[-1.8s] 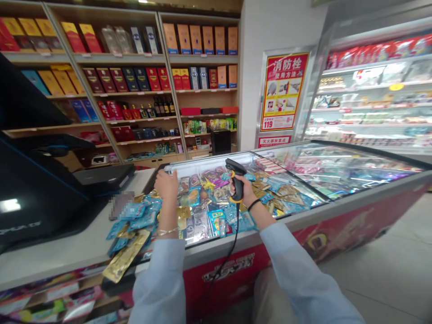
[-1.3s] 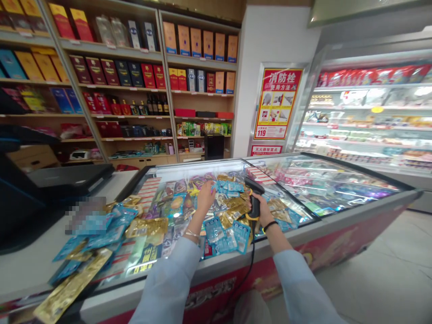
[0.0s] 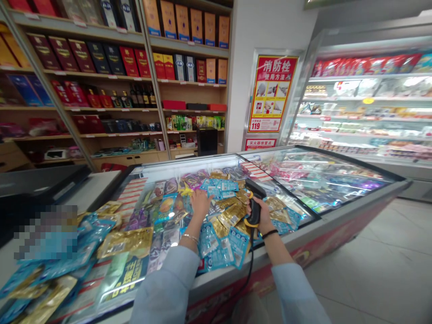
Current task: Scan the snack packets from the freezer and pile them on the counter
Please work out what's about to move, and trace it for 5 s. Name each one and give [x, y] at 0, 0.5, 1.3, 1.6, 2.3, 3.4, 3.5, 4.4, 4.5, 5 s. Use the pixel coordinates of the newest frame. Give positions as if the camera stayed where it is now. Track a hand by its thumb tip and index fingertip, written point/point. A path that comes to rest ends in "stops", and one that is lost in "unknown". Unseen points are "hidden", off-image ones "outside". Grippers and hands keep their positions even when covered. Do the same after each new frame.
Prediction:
black and yellow barcode scanner: [255, 201] [255, 200] [226, 193] [231, 193] [245, 199] [145, 220] stops
small blue snack packet: [207, 187] [205, 183] [182, 178] [183, 180] [188, 182] [58, 247] [57, 247] [61, 244] stops
left hand: [211, 195]/[205, 194] [204, 190]/[202, 186] [181, 185]/[177, 181] [182, 184]/[179, 181] [181, 191]/[180, 185] [57, 257]/[39, 257] [52, 260]/[38, 258] [58, 258]/[64, 254] [57, 259]/[63, 256] [58, 262]/[67, 262]
right hand: [253, 197]/[249, 196] [253, 197]/[249, 196] [222, 196]/[223, 196] [226, 193]/[225, 193] [238, 199]/[236, 197] [139, 220]/[140, 220] [139, 220]/[141, 220] [140, 221]/[142, 226] stops

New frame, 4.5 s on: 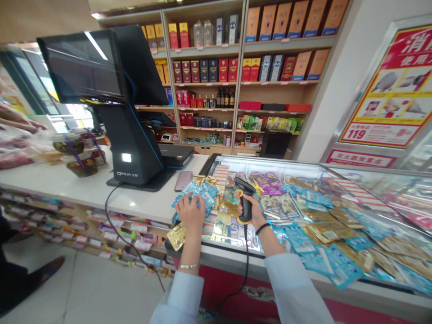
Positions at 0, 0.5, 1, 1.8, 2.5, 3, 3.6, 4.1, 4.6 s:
black and yellow barcode scanner: [246, 197] [246, 197] [267, 196] [372, 218] [375, 219] [378, 219] [380, 220] [380, 219] [375, 221]
small gold snack packet: hidden hidden hidden [307, 210] [308, 212] [306, 203] [304, 183] [303, 178] [299, 178]
left hand: [200, 198]/[199, 198] [201, 200]/[202, 202] [195, 188]/[201, 190] [307, 208]/[301, 205] [311, 219]/[300, 208] [312, 212]/[305, 198] [296, 185]/[295, 176] [291, 183]/[292, 182] [288, 184]/[295, 185]
right hand: [244, 195]/[242, 199] [243, 194]/[242, 199] [266, 192]/[261, 193] [370, 213]/[363, 211] unknown

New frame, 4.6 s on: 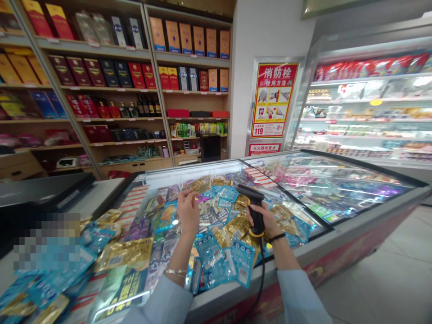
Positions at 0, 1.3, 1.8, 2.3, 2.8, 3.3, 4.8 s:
black and yellow barcode scanner: [254, 207] [238, 209] [136, 230] [139, 229] [141, 229] [149, 221] [264, 202]
small gold snack packet: [200, 186] [143, 201] [61, 240] [104, 219] [109, 218] [113, 218] [113, 218]
left hand: [191, 197]/[199, 195] [112, 223]/[125, 209] outside/[18, 260] [75, 226]/[86, 218] [74, 221]/[85, 214] [53, 217]/[64, 211] [218, 213]/[223, 207]
right hand: [250, 205]/[249, 204] [235, 210]/[231, 206] [129, 231]/[132, 235] [132, 228]/[136, 230] [134, 227]/[137, 228] [145, 217]/[144, 221] [261, 201]/[260, 200]

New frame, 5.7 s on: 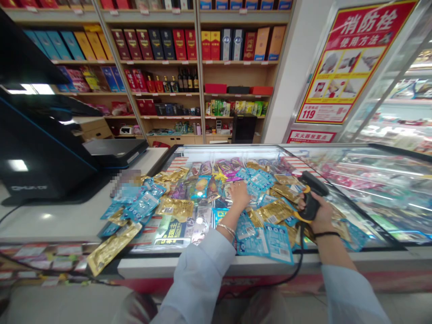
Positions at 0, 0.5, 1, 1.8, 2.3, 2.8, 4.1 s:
black and yellow barcode scanner: [313, 194] [315, 196] [302, 177] [289, 186] [326, 192] [254, 178] [190, 178]
small blue snack packet: [250, 189] [251, 190] [231, 160] [227, 160] [200, 158] [133, 160] [145, 183]
left hand: [252, 195]/[244, 185] [252, 197]/[248, 192] [228, 169]/[230, 166] [226, 168]/[226, 164] [202, 163]/[202, 161] [133, 165]/[125, 156] [141, 181]/[143, 180]
right hand: [310, 194]/[305, 191] [313, 194]/[308, 192] [297, 178]/[294, 175] [284, 187]/[283, 186] [321, 191]/[313, 185] [251, 179]/[241, 170] [186, 177]/[186, 176]

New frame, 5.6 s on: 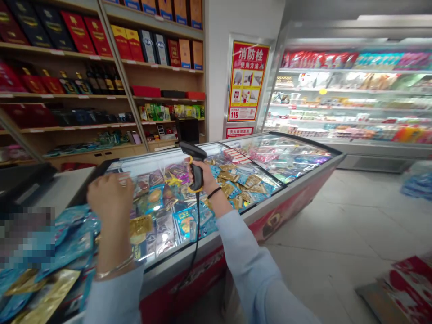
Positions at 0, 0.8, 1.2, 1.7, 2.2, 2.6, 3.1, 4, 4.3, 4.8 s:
black and yellow barcode scanner: [196, 164] [240, 170] [239, 170] [240, 170] [242, 170] [238, 175] [239, 174] [242, 173] [252, 171] [249, 164]
small blue snack packet: hidden [215, 187] [216, 188] [213, 182] [196, 177] [197, 171] [197, 172] [196, 172] [197, 171] [138, 168]
left hand: [129, 177]/[121, 175] [217, 190]/[212, 188] [222, 192]/[213, 190] [214, 183]/[210, 187] [196, 179]/[190, 177] [200, 177]/[195, 170] [201, 178]/[196, 171] [201, 177]/[196, 171] [202, 175]/[196, 169] [140, 176]/[134, 170]
right hand: [193, 160]/[188, 160] [238, 167]/[235, 168] [237, 168]/[235, 168] [238, 167]/[235, 168] [241, 169]/[236, 168] [236, 176]/[234, 175] [238, 176]/[235, 175] [241, 173]/[238, 172] [251, 171]/[247, 170] [247, 165]/[241, 162]

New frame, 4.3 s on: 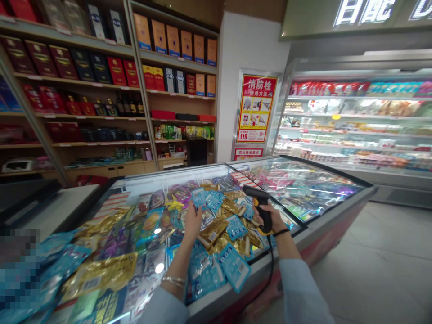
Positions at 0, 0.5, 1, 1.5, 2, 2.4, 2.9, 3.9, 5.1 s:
black and yellow barcode scanner: [262, 207] [257, 205] [129, 234] [126, 250] [126, 249] [122, 247] [202, 202] [245, 199] [242, 201]
small blue snack packet: [198, 198] [133, 195] [51, 257] [43, 261] [49, 256] [40, 257] [50, 254] [50, 254] hidden
left hand: [203, 205]/[198, 197] [130, 208]/[127, 198] [23, 256]/[25, 250] [42, 270]/[49, 258] [49, 264]/[54, 251] [35, 266]/[40, 256] [128, 219]/[125, 214] [212, 215]/[212, 209] [220, 217]/[217, 210]
right hand: [260, 206]/[255, 204] [256, 206]/[248, 200] [124, 233]/[123, 228] [119, 246]/[117, 255] [120, 246]/[119, 251] [120, 244]/[120, 246] [198, 200]/[195, 196] [242, 197]/[240, 198] [239, 198]/[237, 199]

